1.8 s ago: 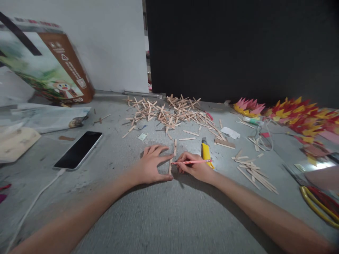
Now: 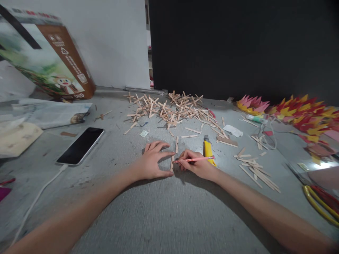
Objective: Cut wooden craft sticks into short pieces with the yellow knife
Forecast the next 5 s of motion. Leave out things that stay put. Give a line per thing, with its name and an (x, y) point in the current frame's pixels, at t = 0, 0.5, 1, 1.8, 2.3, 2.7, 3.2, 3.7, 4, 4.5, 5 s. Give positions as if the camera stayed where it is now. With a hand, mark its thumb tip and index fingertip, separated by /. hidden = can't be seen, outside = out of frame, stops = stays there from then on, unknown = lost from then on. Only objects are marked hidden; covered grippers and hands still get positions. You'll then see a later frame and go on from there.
pink pencil: (194, 159) (194, 160) (194, 160) (194, 159) (194, 159) (194, 160) (195, 160) (194, 161) (195, 161) (194, 161) (202, 156)
left hand: (173, 176)/(175, 155) (174, 175)/(176, 155) (173, 175)/(175, 155) (173, 175)/(175, 155) (173, 175)/(175, 154) (172, 175)/(175, 155) (173, 175)/(175, 155) (173, 176)/(175, 156) (173, 175)/(175, 155) (173, 175)/(175, 156) (174, 168)/(176, 158)
right hand: (180, 161)/(183, 164) (180, 161)/(184, 164) (180, 162)/(184, 165) (180, 161)/(184, 164) (180, 161)/(184, 164) (180, 161)/(184, 164) (180, 161)/(184, 164) (179, 162)/(184, 165) (180, 163)/(184, 166) (179, 162)/(184, 165) (187, 156)/(187, 159)

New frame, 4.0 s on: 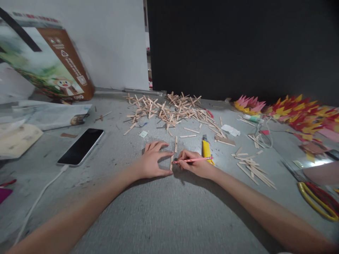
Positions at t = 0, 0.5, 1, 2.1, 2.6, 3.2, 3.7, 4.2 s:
pink pencil: (193, 160) (193, 159) (200, 155) (198, 163) stops
left hand: (172, 174)/(174, 155) (172, 174)/(174, 155) (173, 167)/(175, 157) (171, 164)/(170, 166) stops
right hand: (179, 162)/(183, 164) (179, 161)/(183, 164) (186, 155)/(186, 158) (179, 164)/(183, 166) stops

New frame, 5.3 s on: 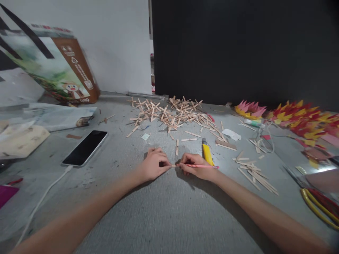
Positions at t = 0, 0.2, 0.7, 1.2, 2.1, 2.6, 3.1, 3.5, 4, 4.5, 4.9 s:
pink pencil: (198, 166) (198, 166) (209, 161) (200, 173) (200, 173) (208, 167) (197, 173) (191, 169) stops
yellow utility knife: (207, 152) (207, 152) (207, 152) (207, 152) (207, 152) (207, 152) (207, 152) (204, 148) (222, 145) (201, 166) (192, 169)
wooden craft stick: (174, 166) (174, 166) (179, 170) (175, 168) (176, 170) (179, 171) (174, 171) (173, 169) (171, 164) (178, 172) (177, 171)
left hand: (173, 166)/(169, 169) (172, 166)/(170, 169) (173, 167)/(172, 168) (173, 167)/(171, 168) (173, 167)/(171, 169) (173, 166)/(171, 167) (170, 161)/(174, 163) (178, 172)/(170, 162) (172, 169)/(170, 160) (170, 170)/(172, 170) (172, 170)/(172, 171)
right hand: (179, 166)/(183, 168) (179, 168)/(183, 168) (189, 152)/(191, 155) (179, 169)/(184, 171) (180, 169)/(184, 171) (188, 156)/(190, 160) (189, 159)/(182, 156) (200, 152)/(206, 149) (221, 147)/(224, 149) (203, 168)/(199, 164) (196, 167)/(187, 163)

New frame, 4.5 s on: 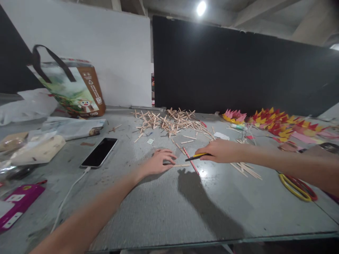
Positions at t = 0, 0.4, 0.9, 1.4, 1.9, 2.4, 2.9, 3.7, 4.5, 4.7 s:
yellow utility knife: (199, 155) (192, 158) (191, 159) (190, 158) (188, 160) (197, 165) (195, 162) stops
left hand: (174, 166)/(176, 166) (176, 166)/(176, 168) (176, 166)/(175, 167) (175, 162)/(175, 166) (167, 160)/(175, 159) (177, 163)/(177, 161) (178, 164)/(174, 151) stops
right hand: (201, 158)/(197, 158) (195, 159)/(188, 158) (196, 160)/(188, 160) (195, 161)/(188, 160) (196, 167)/(194, 163) (196, 164)/(189, 163) stops

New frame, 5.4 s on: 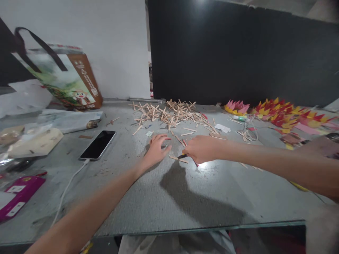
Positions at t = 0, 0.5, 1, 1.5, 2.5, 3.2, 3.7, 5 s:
yellow utility knife: (185, 155) (181, 154) (196, 147) (198, 151) (199, 158) stops
wooden craft stick: (179, 159) (179, 159) (179, 159) (193, 139) (191, 144) (191, 145) (191, 144) hidden
left hand: (170, 146)/(171, 140) (163, 143)/(166, 140) (160, 137)/(165, 130) (180, 149)/(182, 137) (183, 154)/(184, 143) stops
right hand: (194, 156)/(193, 156) (190, 155)/(189, 155) (198, 150)/(196, 135) (201, 157)/(194, 145) (199, 161)/(193, 155) stops

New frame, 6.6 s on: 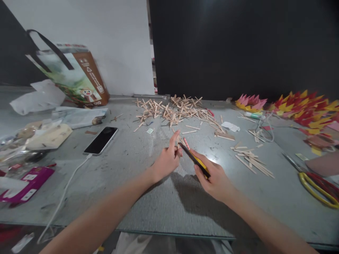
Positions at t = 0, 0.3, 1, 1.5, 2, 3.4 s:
left hand: (179, 151)/(177, 132) (179, 151)/(177, 132) (177, 154)/(182, 142) (179, 155)/(182, 141) (178, 154)/(185, 141) (182, 150)/(182, 137)

